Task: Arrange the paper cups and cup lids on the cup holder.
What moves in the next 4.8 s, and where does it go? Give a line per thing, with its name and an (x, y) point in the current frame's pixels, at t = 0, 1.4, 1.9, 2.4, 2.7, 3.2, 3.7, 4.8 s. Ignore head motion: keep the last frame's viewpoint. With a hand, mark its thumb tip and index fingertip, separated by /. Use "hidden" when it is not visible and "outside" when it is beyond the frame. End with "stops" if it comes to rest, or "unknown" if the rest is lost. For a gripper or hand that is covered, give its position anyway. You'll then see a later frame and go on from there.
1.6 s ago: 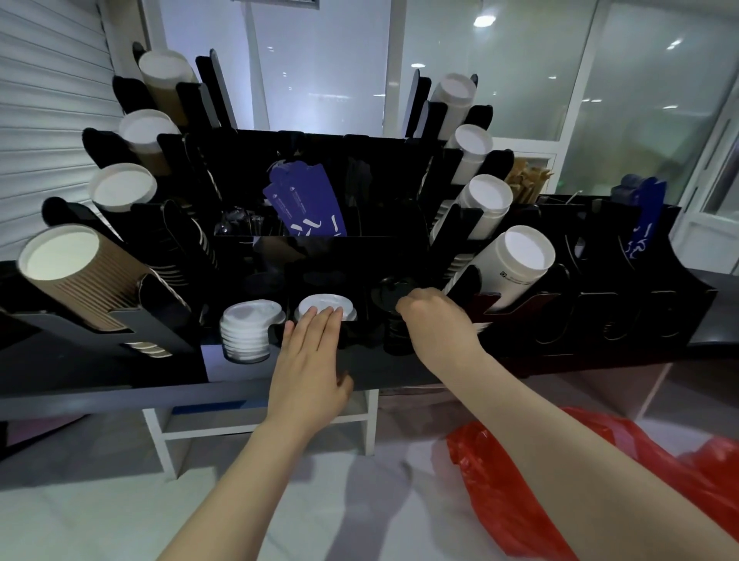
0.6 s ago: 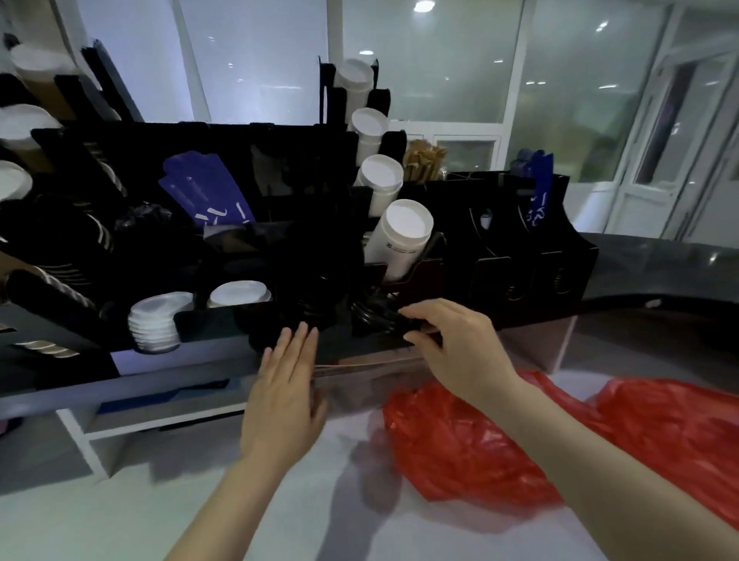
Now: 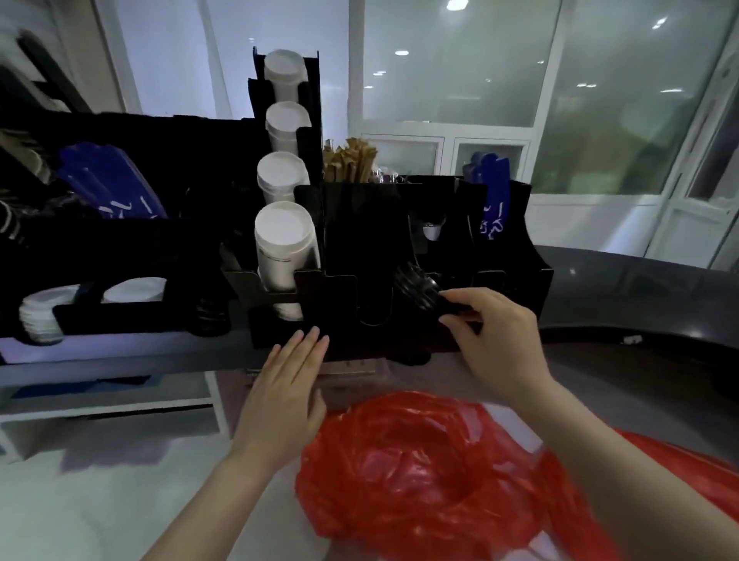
small stack of black cup lids: (425, 294) (371, 299) hidden hidden hidden hidden hidden hidden
black cup lid: hidden hidden hidden hidden (442, 294) (447, 287) (449, 289) (361, 266)
left hand: (320, 387)/(323, 339) (216, 332)/(203, 277) (254, 386)/(259, 327) (341, 362)/(352, 307) (370, 331)/(374, 274) (364, 330)/(371, 279) (364, 327)/(371, 294) (336, 380)/(350, 332)
right hand: (443, 317)/(440, 293) (383, 309)/(380, 308) (379, 326)/(363, 290) (436, 313)/(421, 288) (452, 311)/(449, 288) (451, 300)/(447, 289) (459, 292)/(450, 286) (379, 275)/(374, 272)

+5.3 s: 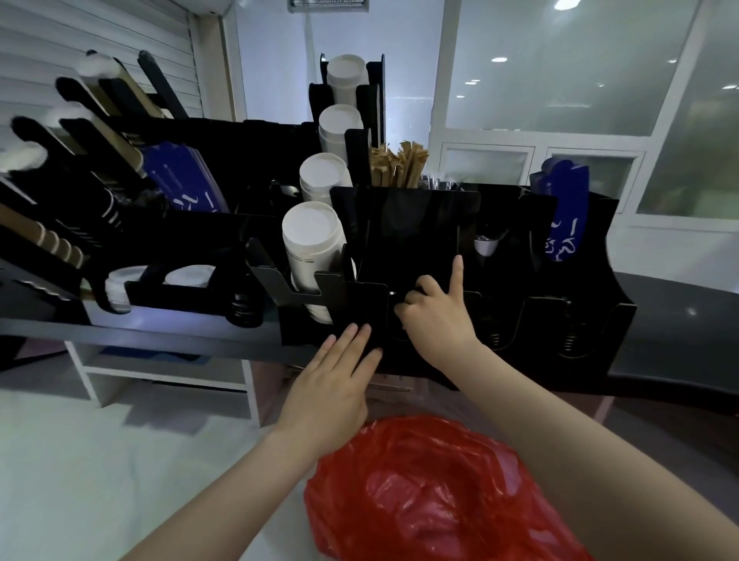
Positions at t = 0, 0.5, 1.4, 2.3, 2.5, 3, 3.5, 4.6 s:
small stack of black cup lids: hidden hidden (578, 313) (581, 279) (593, 273) (495, 270) (480, 254) (494, 276)
left hand: (352, 403)/(371, 357) (366, 389)/(388, 334) (494, 323)/(489, 280) (492, 336)/(508, 300) (498, 329)/(503, 266) (439, 327)/(437, 268) (415, 355)/(414, 312) (469, 310)/(469, 293)
right hand: (409, 320)/(407, 318) (424, 330)/(416, 305) (575, 334)/(567, 306) (593, 295)/(593, 277) (603, 291)/(602, 272) (506, 289)/(505, 267) (487, 270)/(488, 248) (508, 307)/(510, 281)

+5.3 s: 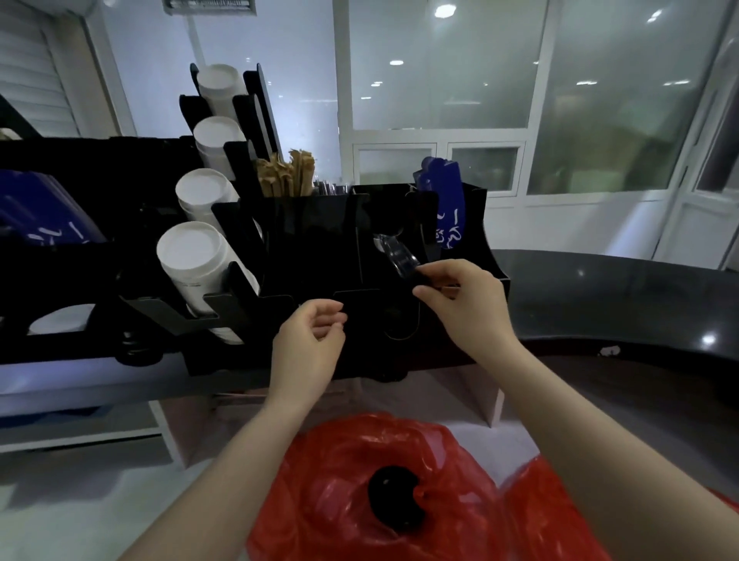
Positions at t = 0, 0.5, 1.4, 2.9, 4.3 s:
small stack of black cup lids: (400, 258) (390, 287) (394, 302) hidden hidden
round black cup lid: (397, 499) (397, 499) (397, 499) (397, 499) (329, 451)
left hand: (339, 322)/(347, 305) (314, 318)/(323, 291) (372, 332)/(384, 304) (391, 322)/(401, 287) (291, 451)/(297, 417)
right hand: (414, 287)/(416, 267) (397, 298)/(394, 285) (408, 328)/(400, 310) (470, 327)/(456, 293) (342, 463)/(333, 469)

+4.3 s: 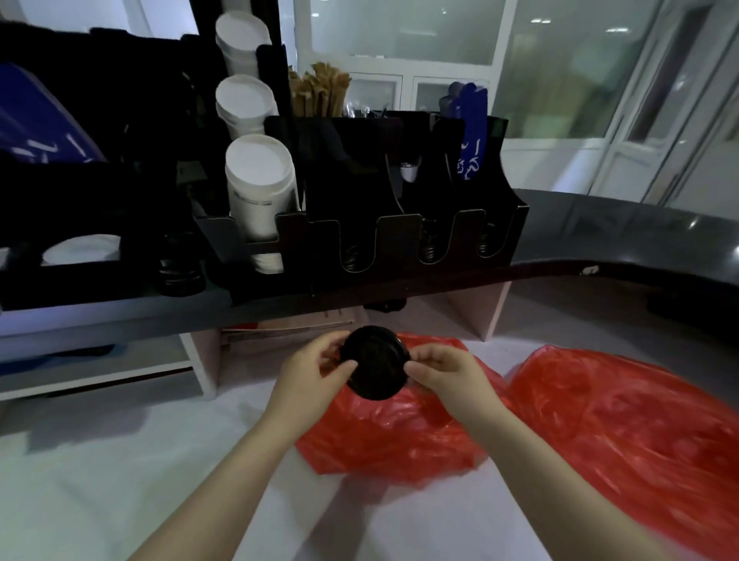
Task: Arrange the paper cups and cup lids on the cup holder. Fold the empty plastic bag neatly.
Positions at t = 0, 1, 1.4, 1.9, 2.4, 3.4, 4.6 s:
round black cup lid: (374, 362) (371, 189) (350, 209) (355, 238) hidden hidden hidden
empty red plastic bag: (395, 419) (395, 419) (395, 419) (395, 419) (395, 419) (395, 419) (393, 451)
left hand: (354, 361)/(355, 332) (317, 305)/(323, 271) (285, 316)/(289, 283) (288, 317)/(293, 284) (285, 328)/(295, 299) (277, 420)/(282, 368) (427, 556)/(412, 519)
right hand: (404, 365)/(401, 369) (380, 219)/(385, 193) (348, 219)/(347, 197) (345, 251)/(343, 239) (347, 260)/(345, 250) (395, 431)/(400, 383) outside/(473, 489)

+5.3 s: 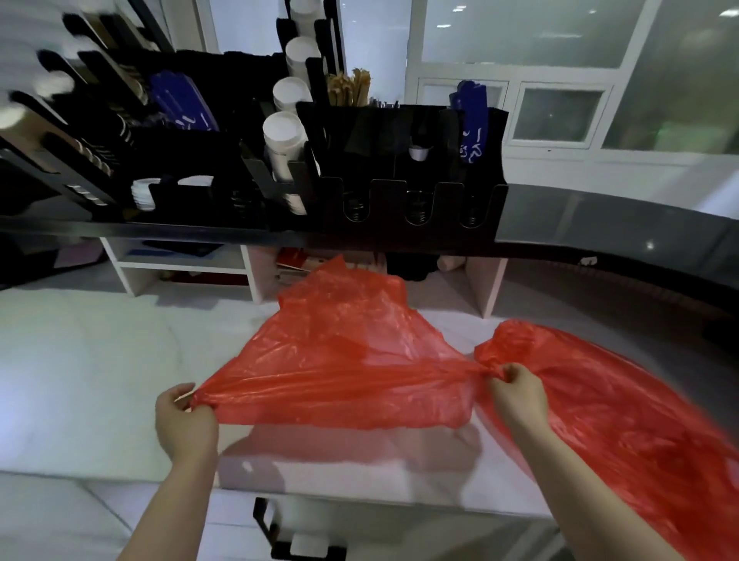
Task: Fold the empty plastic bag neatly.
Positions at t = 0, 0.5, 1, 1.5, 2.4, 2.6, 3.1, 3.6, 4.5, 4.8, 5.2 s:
empty red plastic bag: (349, 359) (351, 359) (333, 366) (342, 367) (376, 350) (366, 347) (371, 363) (348, 387) (348, 387) (351, 367) (353, 370)
left hand: (200, 409)/(196, 385) (209, 416)/(229, 393) (167, 426)/(178, 401) (205, 416)/(227, 392) (253, 378)/(274, 351) (239, 408)/(254, 392) (275, 432)/(277, 402) (260, 502)/(261, 452) (267, 325)/(271, 321) (292, 312)/(294, 327) (301, 330)/(302, 334)
right hand: (494, 381)/(488, 381) (460, 405)/(457, 382) (509, 386)/(509, 386) (491, 401)/(515, 340) (525, 369)/(532, 368) (547, 368)/(552, 365) (552, 416)/(563, 405) (483, 468)/(477, 460) (437, 315)/(439, 308) (422, 327)/(429, 304) (412, 332)/(406, 333)

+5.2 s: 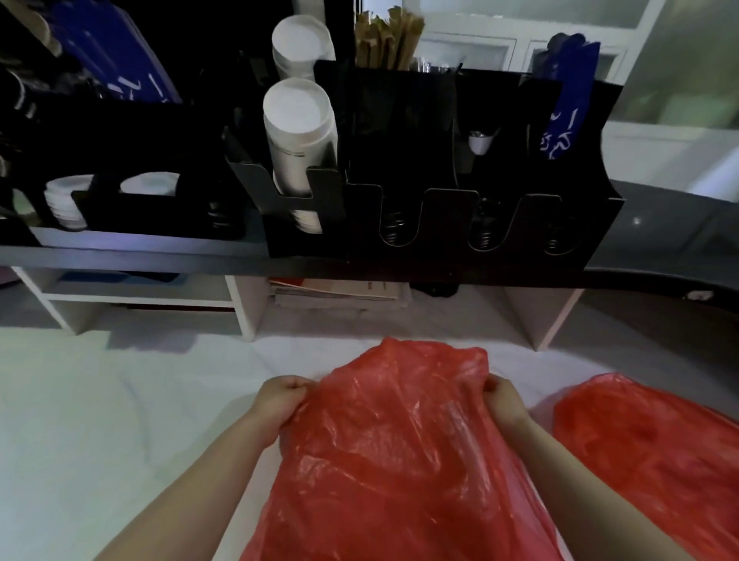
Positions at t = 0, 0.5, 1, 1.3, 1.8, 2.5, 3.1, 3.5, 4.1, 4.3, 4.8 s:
empty red plastic bag: (398, 457) (374, 465) (379, 469) (376, 464) (301, 467) (274, 482) (292, 486) (308, 488) (306, 504) (291, 519) (294, 534)
left hand: (317, 391)/(317, 394) (251, 380)/(255, 389) (314, 344)/(309, 366) (310, 363)/(307, 369) (206, 348)/(209, 357) (149, 354)/(156, 364) (215, 373)/(212, 345) (266, 420)/(259, 377) (240, 416)/(228, 372) (224, 442)/(217, 393) (227, 497)/(227, 440)
right hand: (467, 389)/(462, 393) (497, 401)/(495, 400) (512, 432)/(516, 427) (524, 442)/(524, 431) (524, 401)/(516, 405) (496, 378)/(498, 374) (475, 390)/(479, 374) (360, 428)/(378, 384) (391, 421)/(418, 381) (352, 443)/(383, 392) (329, 492)/(356, 430)

